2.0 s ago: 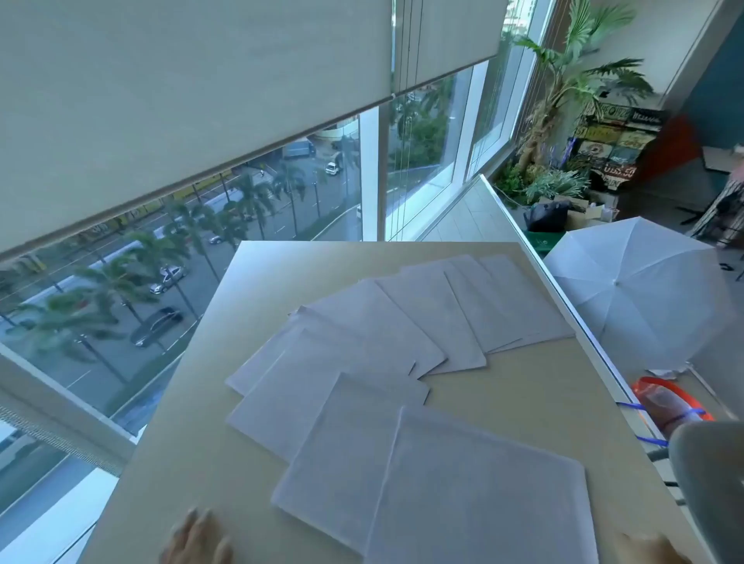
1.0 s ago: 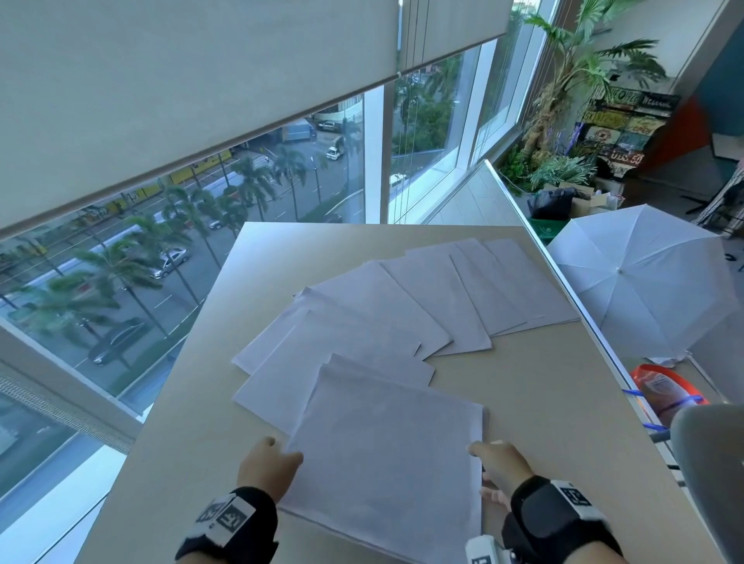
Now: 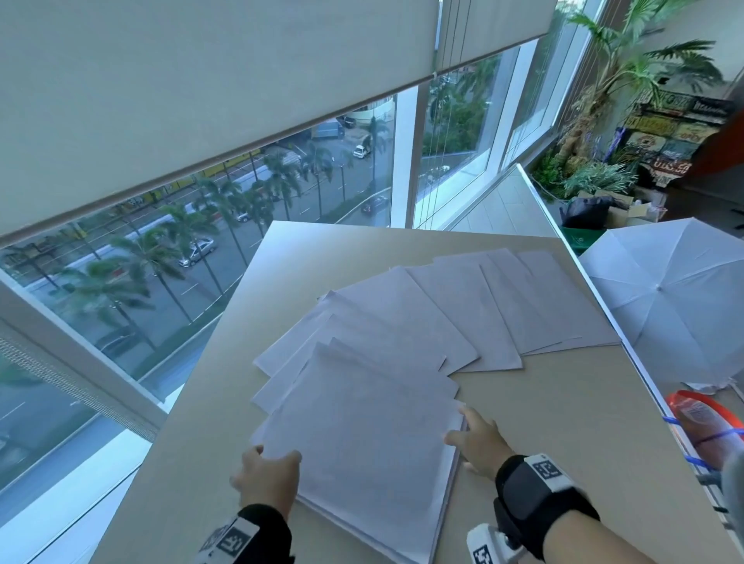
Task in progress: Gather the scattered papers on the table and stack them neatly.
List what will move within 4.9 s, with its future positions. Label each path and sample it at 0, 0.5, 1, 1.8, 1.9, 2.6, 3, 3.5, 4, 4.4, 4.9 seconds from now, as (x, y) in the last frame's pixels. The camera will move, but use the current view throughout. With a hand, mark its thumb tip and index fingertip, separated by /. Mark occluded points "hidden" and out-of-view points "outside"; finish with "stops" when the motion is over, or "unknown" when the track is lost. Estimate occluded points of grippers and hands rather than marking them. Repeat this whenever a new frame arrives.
stack of white papers: (366, 442) (347, 412) (359, 401) (361, 389) (362, 388) (380, 376) (379, 374) (383, 376) (388, 403) (377, 450) (361, 473)
left hand: (295, 456)/(265, 447) (298, 446)/(261, 438) (307, 419)/(302, 426) (313, 394)/(311, 388) (308, 384)/(307, 383) (338, 376)/(323, 377) (329, 380)/(326, 380) (332, 371)/(328, 369) (324, 409)/(323, 403) (294, 466)/(295, 453) (266, 512)/(262, 499)
right hand: (446, 439)/(451, 407) (439, 396)/(440, 372) (413, 390)/(420, 359) (479, 356)/(488, 335) (493, 350)/(508, 331) (477, 364)/(493, 337) (487, 349)/(506, 332) (492, 363)/(520, 332) (501, 412)/(534, 377) (497, 481)/(538, 438) (487, 540)/(535, 487)

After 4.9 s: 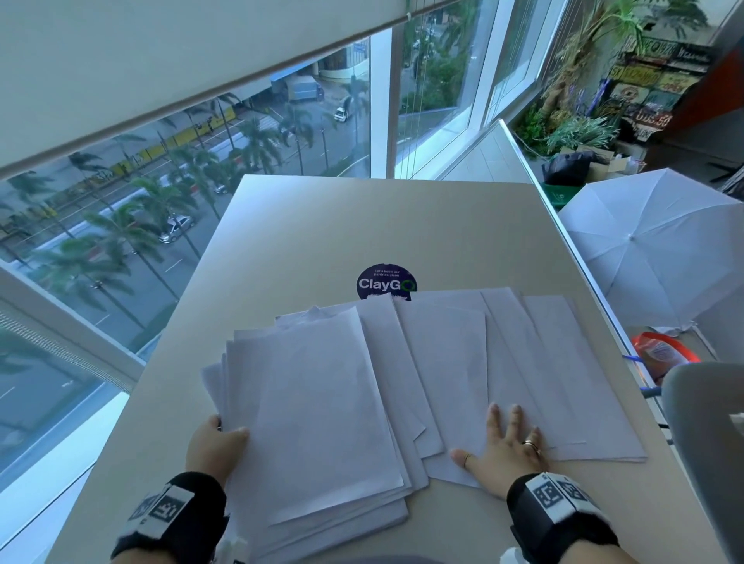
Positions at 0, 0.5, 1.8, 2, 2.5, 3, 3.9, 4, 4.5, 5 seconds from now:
stack of white papers: (343, 409) (340, 410) (376, 393) (376, 389) (393, 380) (393, 385) (391, 386) (391, 387) (393, 389) (399, 382)
left hand: (247, 433)/(245, 426) (239, 425)/(230, 431) (289, 395)/(285, 400) (304, 394)/(302, 390) (334, 381)/(327, 383) (333, 395)/(333, 396) (344, 401)/(332, 399) (343, 403)/(332, 402) (350, 408)/(342, 401) (356, 392)/(345, 384)
right hand: (451, 446)/(496, 402) (561, 391)/(582, 394) (505, 362)/(510, 374) (479, 372)/(485, 374) (455, 377)/(467, 381) (462, 395)/(471, 384) (461, 400)/(462, 400) (459, 404)/(458, 404) (451, 405)/(462, 401) (447, 395)/(455, 396)

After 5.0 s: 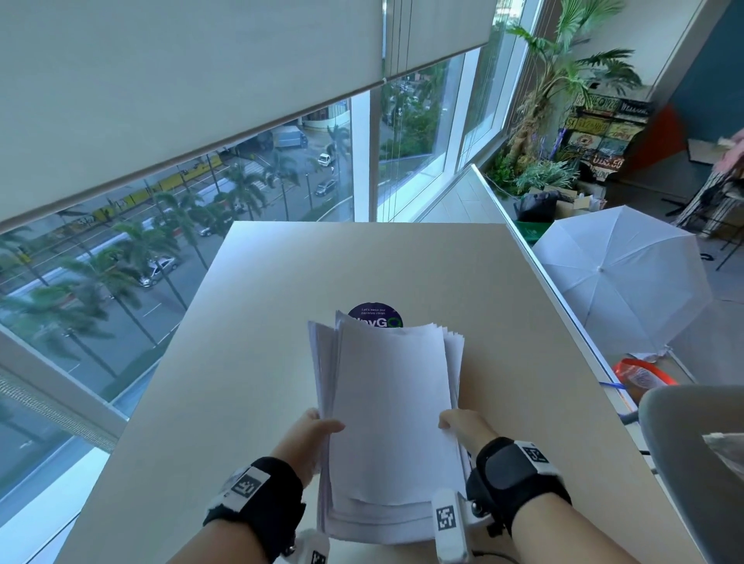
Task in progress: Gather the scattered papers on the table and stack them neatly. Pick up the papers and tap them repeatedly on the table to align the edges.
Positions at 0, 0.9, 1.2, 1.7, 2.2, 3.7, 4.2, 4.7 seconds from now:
stack of white papers: (389, 419) (391, 418) (384, 328) (370, 348) (368, 322) (370, 350) (371, 348) (371, 343)
left hand: (347, 431)/(336, 424) (336, 457)/(347, 439) (332, 386)/(329, 384) (310, 368)/(300, 361) (303, 342)/(295, 334) (319, 344)/(304, 312) (326, 361)/(321, 333) (328, 379)/(321, 354)
right hand: (436, 430)/(444, 430) (436, 436)/(447, 428) (440, 366)/(434, 352) (430, 357)/(433, 338) (440, 331)/(446, 313) (423, 340)/(433, 306) (419, 350)/(425, 314) (421, 365)/(418, 341)

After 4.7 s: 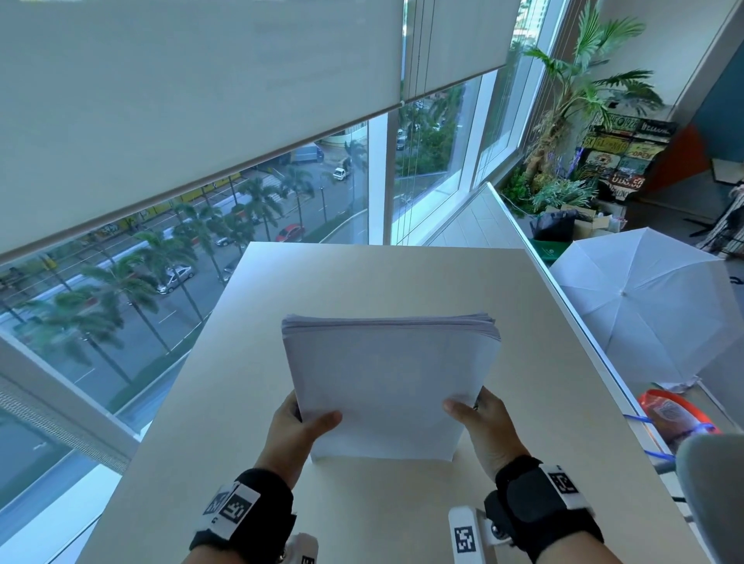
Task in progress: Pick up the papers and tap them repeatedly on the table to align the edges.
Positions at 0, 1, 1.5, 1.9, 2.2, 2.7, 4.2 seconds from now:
stack of white papers: (388, 385) (388, 383) (391, 363) (390, 380) (389, 379) (383, 379) (390, 379)
left hand: (342, 424)/(334, 393) (335, 358)/(327, 338) (330, 336)/(321, 333) (343, 361)/(322, 320) (343, 377)/(340, 356) (337, 372)/(337, 350) (332, 359)/(333, 339)
right hand: (441, 413)/(437, 383) (471, 335)/(459, 310) (448, 333)/(462, 319) (449, 340)/(471, 283) (454, 334)/(479, 278) (363, 354)/(377, 276) (540, 347)/(505, 313)

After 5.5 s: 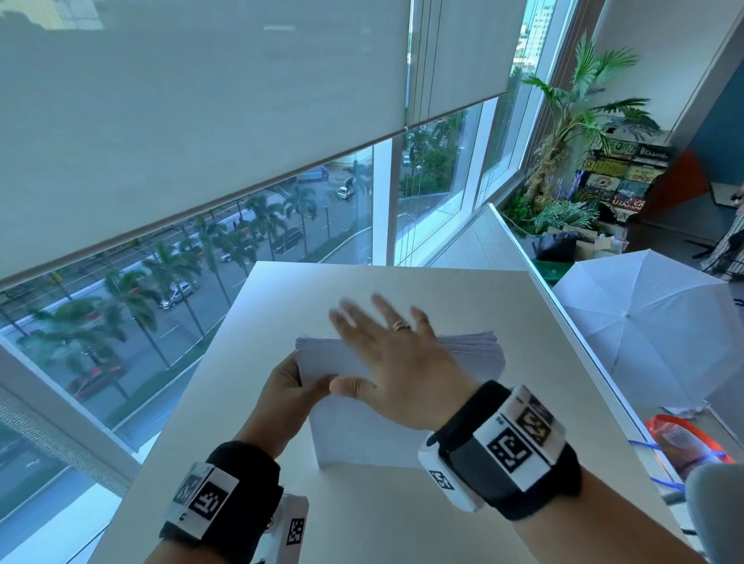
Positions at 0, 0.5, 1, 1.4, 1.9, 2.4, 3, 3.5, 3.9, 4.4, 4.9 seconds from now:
stack of white papers: (389, 401) (387, 399) (393, 399) (395, 397) (398, 401) (398, 408) (407, 393) (407, 400) (397, 408) (384, 351) (387, 355)
left hand: (341, 380)/(342, 355) (332, 378)/(338, 359) (337, 383)/(334, 351) (346, 388)/(337, 349) (341, 379)/(346, 367) (342, 376)/(346, 360) (347, 356)/(361, 339) (368, 375)/(368, 338) (343, 360)/(349, 355) (287, 299)/(303, 284) (286, 305)/(307, 289)
right hand: (329, 375)/(329, 304) (382, 360)/(380, 286) (464, 387)/(474, 336) (445, 387)/(458, 338) (445, 406)/(445, 374) (446, 379)/(456, 364) (460, 363)/(443, 363) (445, 368)/(438, 377) (447, 400)/(444, 400) (493, 376)/(501, 375) (472, 386)/(451, 361)

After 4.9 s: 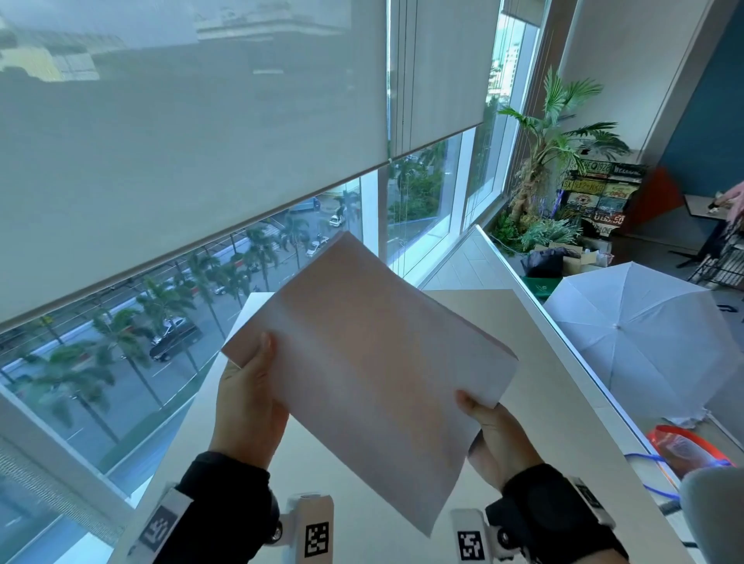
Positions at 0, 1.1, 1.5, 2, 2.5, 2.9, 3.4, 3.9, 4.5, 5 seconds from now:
stack of white papers: (374, 374) (402, 387) (394, 418) (393, 428) (397, 440) (395, 443) (391, 446) (387, 446) (386, 450) (385, 454)
left hand: (277, 331)/(297, 316) (356, 435)/(364, 418) (356, 458)/(365, 448) (342, 443)/(340, 433) (335, 448)/(325, 432) (339, 448)/(330, 435) (331, 439)/(330, 432) (330, 444)/(329, 427) (330, 448)/(329, 433) (330, 449)/(334, 432)
right hand: (455, 399)/(438, 377) (451, 412)/(443, 410) (432, 449)/(421, 434) (435, 450)/(440, 435) (470, 416)/(494, 380) (481, 413)/(480, 396) (471, 432)/(469, 410) (435, 425)/(452, 358) (400, 435)/(401, 357) (330, 434)/(332, 378)

